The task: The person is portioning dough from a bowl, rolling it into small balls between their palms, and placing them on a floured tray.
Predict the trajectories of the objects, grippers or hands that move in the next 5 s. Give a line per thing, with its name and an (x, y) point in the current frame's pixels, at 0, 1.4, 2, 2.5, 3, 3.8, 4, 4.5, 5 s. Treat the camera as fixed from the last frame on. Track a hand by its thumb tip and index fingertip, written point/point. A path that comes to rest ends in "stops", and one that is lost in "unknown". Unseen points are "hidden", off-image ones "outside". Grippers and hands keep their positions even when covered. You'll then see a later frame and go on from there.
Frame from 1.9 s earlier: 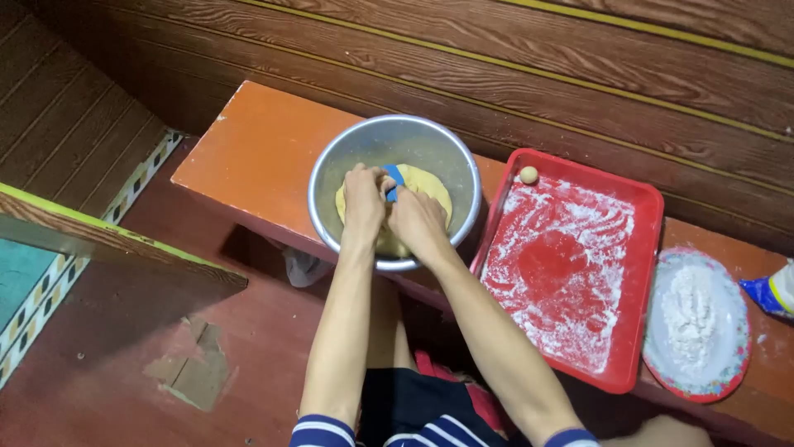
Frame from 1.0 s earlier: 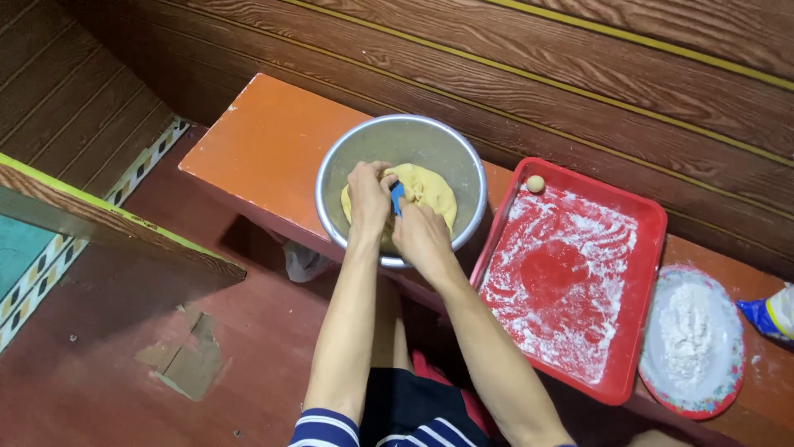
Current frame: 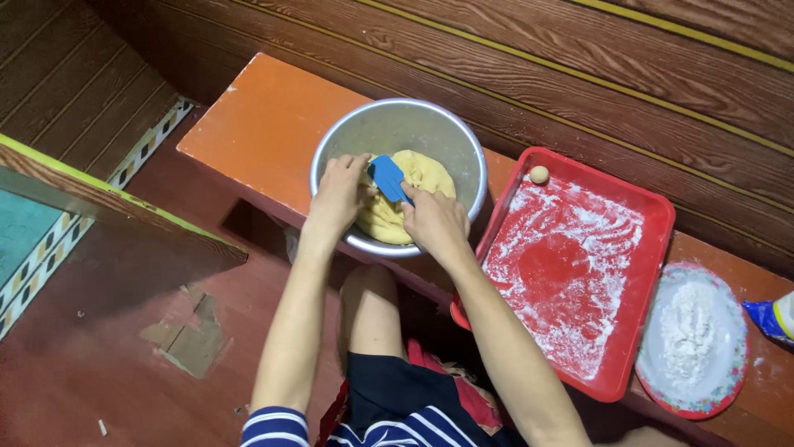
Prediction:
blue spatula: (392, 184) (431, 140) (415, 165) (416, 161) (416, 163) (414, 166) (419, 171) (443, 191) (443, 191)
palm-sized piece of yellow dough: hidden hidden (397, 189) (395, 180) (390, 173) (403, 178) (407, 179) (580, 269) (584, 303)
left hand: (372, 191)/(368, 158) (356, 174)/(362, 163) (401, 157)/(408, 173) (387, 149)/(391, 154) (401, 170)/(402, 152) (398, 157)/(405, 184) (410, 184)/(407, 152) (553, 305)/(579, 261) (544, 291)/(557, 284)
right hand: (406, 206)/(406, 189) (448, 172)/(444, 152) (434, 185)/(430, 168) (443, 180)/(433, 168) (446, 179)/(433, 172) (456, 177)/(440, 173) (458, 182)/(448, 165) (573, 263)/(565, 239) (575, 298)/(572, 301)

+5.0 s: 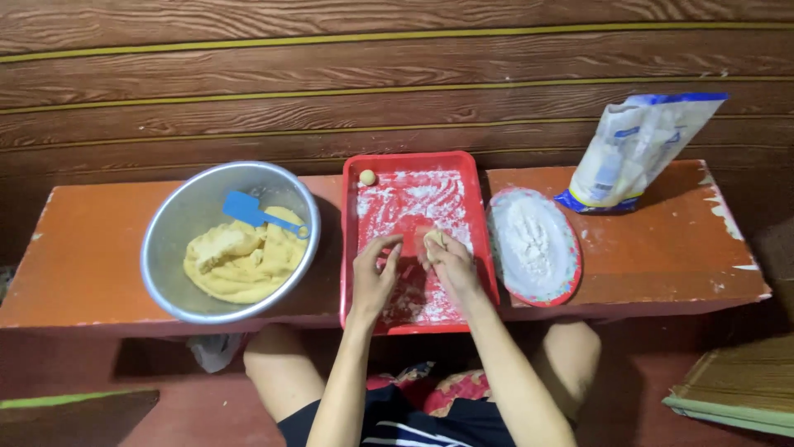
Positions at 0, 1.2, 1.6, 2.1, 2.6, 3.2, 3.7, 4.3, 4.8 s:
palm-sized piece of yellow dough: (434, 240) (433, 235) (448, 241) (442, 233) (440, 242) (432, 242) (434, 230) (423, 240) (413, 241)
left hand: (400, 247)/(405, 236) (397, 253)/(405, 242) (396, 254)/(404, 243) (396, 255)/(404, 242) (399, 254)/(406, 244) (398, 256)/(406, 243) (398, 254)/(406, 243) (423, 265)/(409, 228) (419, 261)/(418, 234)
right hand: (427, 240)/(426, 242) (444, 230)/(433, 216) (441, 237)/(438, 227) (441, 230)/(433, 223) (441, 231)/(438, 226) (435, 237)/(426, 226) (433, 243)/(439, 211) (430, 236)/(417, 221) (413, 255)/(407, 229)

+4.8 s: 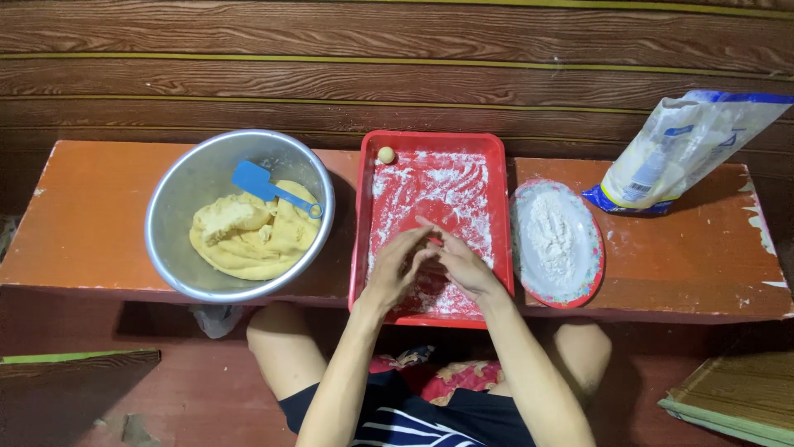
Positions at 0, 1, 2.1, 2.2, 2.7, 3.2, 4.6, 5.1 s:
palm-sized piece of yellow dough: (426, 231) (403, 232) (407, 236) (413, 237) (453, 230) (460, 230) stops
left hand: (432, 253)/(433, 225) (419, 243)/(410, 227) (392, 221)/(422, 224) (396, 226)/(427, 221) (413, 237)/(403, 207) (415, 238)/(410, 216) (407, 241)/(411, 228) (407, 241)/(414, 227)
right hand: (425, 246)/(419, 217) (435, 232)/(429, 221) (411, 261)/(413, 212) (413, 259)/(410, 217) (451, 226)/(439, 233) (467, 219)/(448, 206) (461, 222)/(464, 232) (454, 226)/(450, 217)

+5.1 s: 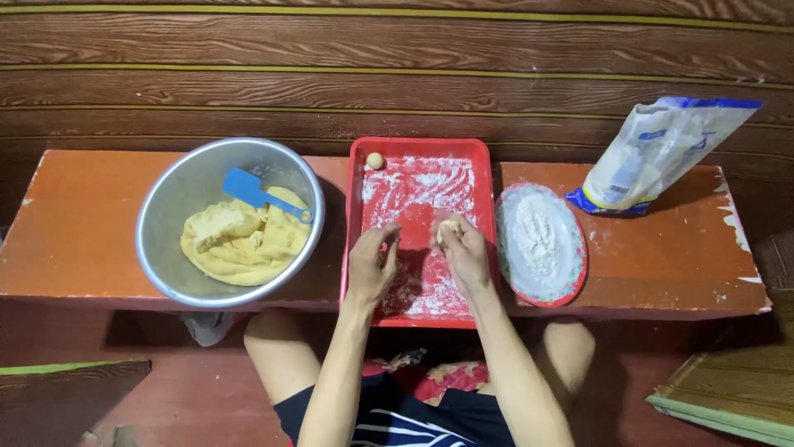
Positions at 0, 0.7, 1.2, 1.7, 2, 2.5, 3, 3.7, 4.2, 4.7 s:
palm-sized piece of yellow dough: (448, 230) (437, 218) (443, 234) (448, 224) (452, 223) (452, 230) (444, 231) (435, 245) (407, 263) (399, 259)
left hand: (396, 240)/(401, 226) (396, 239)/(402, 229) (396, 241)/(404, 228) (396, 240)/(404, 230) (397, 240)/(404, 230) (399, 241)/(405, 231) (399, 243)/(405, 232) (449, 270)/(436, 221) (405, 254)/(409, 241) (403, 256)/(407, 239)
right hand: (441, 225)/(437, 216) (441, 232)/(441, 198) (442, 223)/(436, 220) (452, 218)/(438, 218) (462, 213)/(453, 217) (453, 220)/(443, 214) (442, 229)/(439, 207) (448, 245)/(443, 219) (447, 271)/(432, 244) (445, 275)/(435, 255)

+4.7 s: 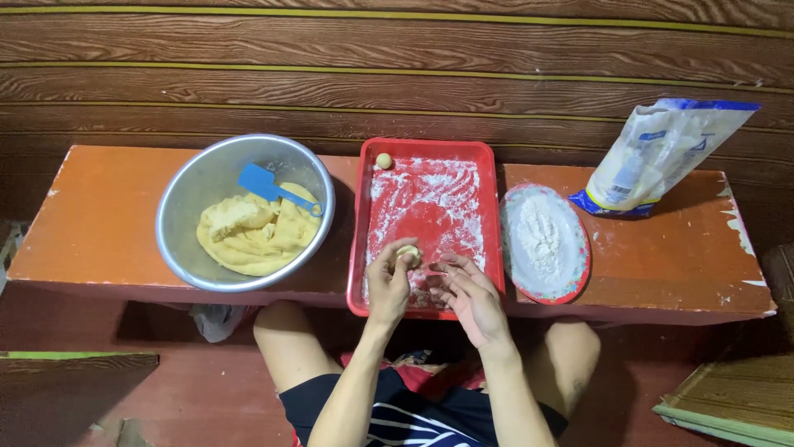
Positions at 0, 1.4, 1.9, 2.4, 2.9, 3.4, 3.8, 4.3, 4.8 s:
palm-sized piece of yellow dough: (408, 256) (446, 273) (443, 271) (439, 269) (434, 266) (406, 264) (406, 252) (407, 238) (419, 245)
left hand: (412, 253)/(417, 237) (457, 281)/(448, 243) (427, 258)/(442, 222) (412, 217)/(417, 183) (424, 232)/(426, 198) (389, 211)/(396, 181) (427, 234)/(424, 205) (431, 238)/(413, 200) (430, 240)/(424, 217)
right hand: (452, 272)/(443, 253) (444, 241)/(453, 210) (448, 250)/(440, 216) (465, 237)/(457, 201) (446, 244)/(452, 197) (404, 257)/(416, 209) (437, 208)/(446, 169) (426, 263)/(425, 231) (415, 272)/(414, 248)

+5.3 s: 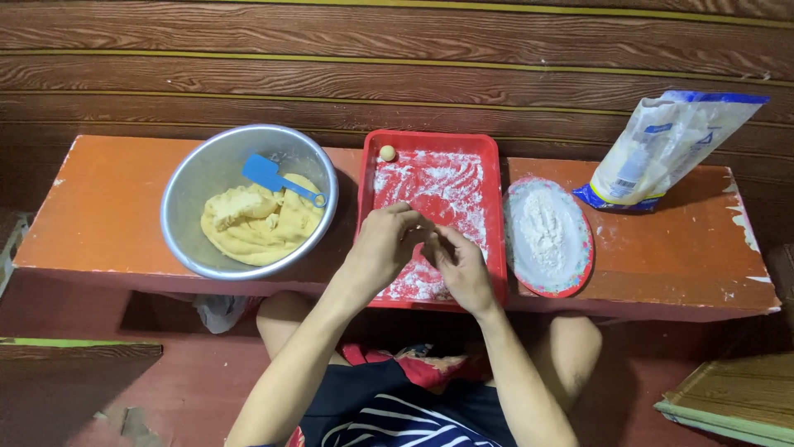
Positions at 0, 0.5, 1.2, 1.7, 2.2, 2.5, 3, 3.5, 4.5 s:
palm-sized piece of yellow dough: (434, 235) (445, 232) (469, 247) (451, 263) (437, 258) (429, 257) (413, 246) (409, 247) (439, 240)
left hand: (426, 234)/(432, 234) (341, 178)/(343, 171) (419, 266)/(417, 231) (462, 274)/(451, 227) (444, 257)/(449, 245) (444, 268)/(434, 243) (399, 242)/(407, 224) (410, 244)/(417, 233) (441, 269)/(454, 236)
right hand: (426, 238)/(415, 235) (448, 230)/(434, 238) (463, 235)/(470, 206) (454, 247)/(440, 208) (497, 236)/(455, 208) (497, 230)/(455, 203) (445, 246)/(431, 221) (450, 250)/(435, 230) (459, 236)/(439, 224)

